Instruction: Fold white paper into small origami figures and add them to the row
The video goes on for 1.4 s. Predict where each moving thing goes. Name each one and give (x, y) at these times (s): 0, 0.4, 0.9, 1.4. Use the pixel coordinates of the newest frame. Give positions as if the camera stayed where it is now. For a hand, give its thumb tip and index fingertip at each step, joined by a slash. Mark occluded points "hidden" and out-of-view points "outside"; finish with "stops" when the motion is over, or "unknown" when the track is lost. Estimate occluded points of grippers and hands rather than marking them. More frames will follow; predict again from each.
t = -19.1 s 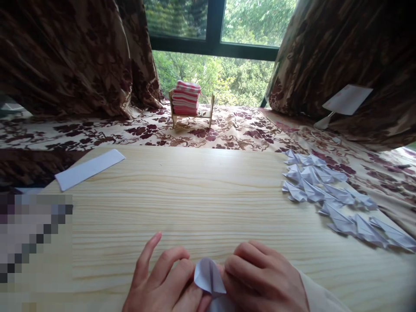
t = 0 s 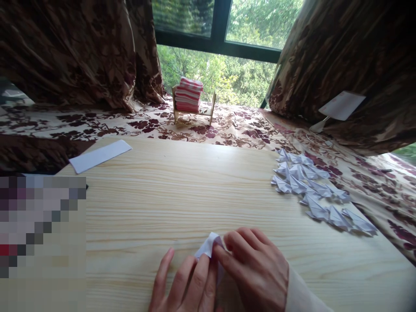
left hand: (222, 294)/(217, 264) (224, 297)/(219, 266) (228, 309)/(224, 268) outside/(227, 272)
right hand: (222, 258)/(213, 249) (214, 254)/(211, 252) stops

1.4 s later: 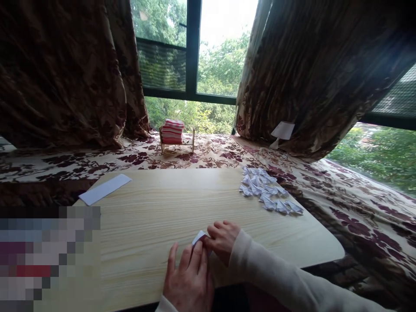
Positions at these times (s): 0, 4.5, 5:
right hand: (206, 242)/(206, 242) (204, 233)/(202, 236) (213, 231)/(209, 234)

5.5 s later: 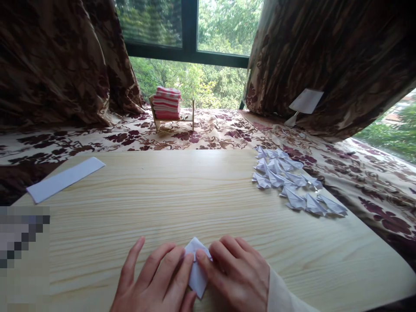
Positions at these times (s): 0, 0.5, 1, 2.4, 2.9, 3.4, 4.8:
white origami paper: (197, 264) (200, 268) (195, 271) (192, 253) (195, 249) (193, 236) (175, 198)
left hand: (191, 280)/(198, 259) (196, 267)/(201, 244) (181, 300)/(191, 275) unknown
right hand: (205, 264)/(198, 258) (206, 261)/(198, 254) (203, 266)/(197, 257) (204, 259)/(200, 245) (201, 255)/(194, 237) (204, 227)/(196, 219) (183, 200)/(182, 185)

